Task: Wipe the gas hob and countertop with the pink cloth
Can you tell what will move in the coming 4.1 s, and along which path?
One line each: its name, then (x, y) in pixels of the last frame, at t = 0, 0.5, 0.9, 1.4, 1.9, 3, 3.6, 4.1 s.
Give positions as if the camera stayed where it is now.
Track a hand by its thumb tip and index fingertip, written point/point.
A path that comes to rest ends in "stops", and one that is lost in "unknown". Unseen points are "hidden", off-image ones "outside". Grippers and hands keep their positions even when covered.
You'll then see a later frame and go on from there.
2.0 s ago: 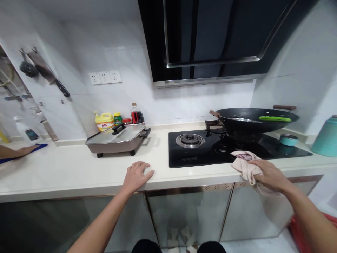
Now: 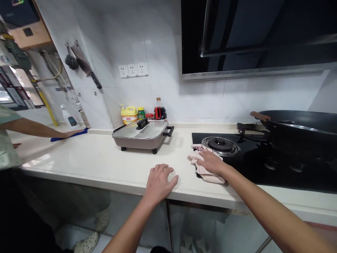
pink cloth: (207, 166) (200, 150) (195, 145) (187, 150) (187, 173) (173, 188) (197, 175) (230, 171)
left hand: (175, 176)/(174, 172) (176, 178)/(175, 172) (178, 177)/(175, 170) (178, 178)/(173, 168) (169, 176)/(166, 167) (165, 169)/(167, 166) (169, 174)/(167, 170) (211, 182)/(206, 167)
right hand: (196, 161)/(198, 153) (191, 148)/(195, 143) (183, 144)/(186, 141) (177, 150)/(182, 146) (174, 174)/(176, 162) (165, 183)/(161, 176) (189, 167)/(187, 163) (226, 163)/(224, 157)

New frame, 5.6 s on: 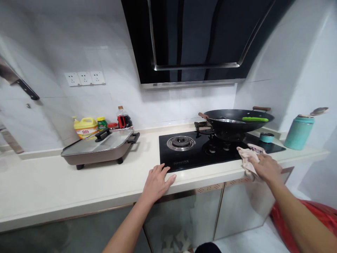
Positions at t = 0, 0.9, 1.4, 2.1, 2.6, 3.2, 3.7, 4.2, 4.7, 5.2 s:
pink cloth: (251, 161) (217, 173) (255, 165) (172, 191) (212, 171) (187, 161) (188, 156) (186, 162) (194, 154) (179, 167)
left hand: (173, 176)/(170, 169) (172, 175)/(169, 168) (173, 175)/(170, 169) (169, 172)/(167, 167) (171, 172)/(169, 168) (173, 176)/(170, 170) (173, 175)/(170, 169) (170, 173)/(165, 165) (170, 173)/(165, 168) (171, 173)/(163, 160)
right hand: (250, 156)/(254, 155) (222, 181)/(220, 165) (261, 175)/(253, 161) (174, 194)/(168, 179) (209, 161)/(210, 158) (179, 156)/(181, 155) (181, 152)/(184, 151) (179, 157)/(179, 154) (190, 147)/(193, 146) (173, 166)/(173, 159)

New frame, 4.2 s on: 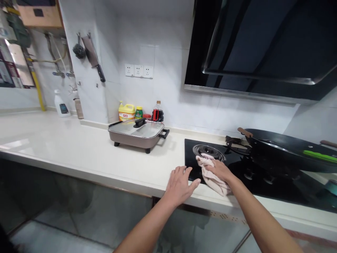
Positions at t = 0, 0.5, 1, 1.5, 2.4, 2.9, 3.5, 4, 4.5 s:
pink cloth: (212, 174) (224, 170) (206, 177) (202, 178) (210, 166) (179, 150) (195, 161) (236, 185) (174, 170)
left hand: (198, 180)/(193, 169) (197, 180)/(192, 173) (200, 181)/(192, 164) (200, 185)/(197, 168) (222, 168)/(216, 158) (188, 148)/(182, 146) (205, 162)/(205, 158) (262, 200)/(256, 185) (180, 177)/(181, 162)
right hand: (207, 166)/(206, 163) (221, 160)/(223, 160) (199, 174)/(199, 166) (234, 185)/(229, 183) (237, 186)/(236, 183) (237, 186)/(237, 183) (245, 181)/(243, 180) (263, 181)/(255, 180) (251, 179)/(248, 181)

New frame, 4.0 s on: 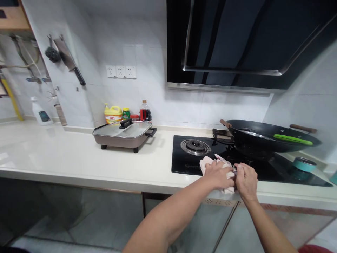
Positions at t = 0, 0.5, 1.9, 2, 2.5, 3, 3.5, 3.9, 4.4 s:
pink cloth: (217, 173) (160, 166) (170, 188) (166, 191) (154, 166) (155, 167) (158, 156) (147, 183) (112, 184)
left hand: (237, 182)/(234, 170) (166, 171)/(167, 158) (158, 198)/(161, 182) (154, 198)/(152, 178) (144, 154)/(145, 154) (159, 174)/(160, 160) (167, 159)/(164, 150) (150, 185)/(154, 172) (102, 197)/(117, 169)
right hand: (239, 166)/(233, 166) (230, 166)/(229, 168) (223, 171)/(225, 172) stops

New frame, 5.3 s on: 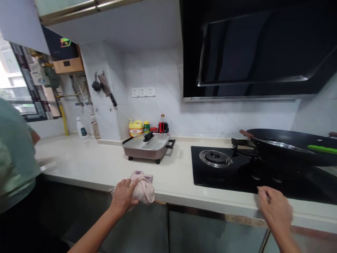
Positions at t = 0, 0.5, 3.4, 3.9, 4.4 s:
pink cloth: (140, 188) (168, 193) (175, 161) (188, 149) (193, 163)
left hand: (134, 198)/(138, 180) (166, 205)/(167, 185) (181, 155)/(181, 155) (193, 143)/(191, 145) (203, 163)/(199, 156)
right hand: (259, 191)/(258, 191) (252, 207)/(251, 200) unknown

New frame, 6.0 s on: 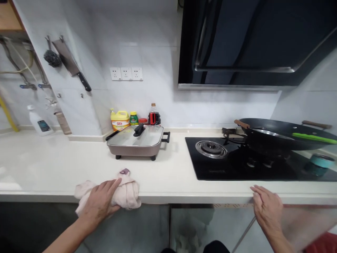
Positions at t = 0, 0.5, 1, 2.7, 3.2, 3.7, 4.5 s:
pink cloth: (113, 193) (192, 194) (238, 174) hidden hidden hidden (207, 167)
left hand: (114, 201)/(122, 182) (196, 205)/(201, 184) (241, 175)/(232, 159) (156, 186)/(158, 173) (160, 181)/(160, 171) (163, 178)/(161, 171) (163, 175)/(161, 170)
right hand: (255, 195)/(251, 188) (255, 195)/(249, 190) (272, 212)/(263, 204) unknown

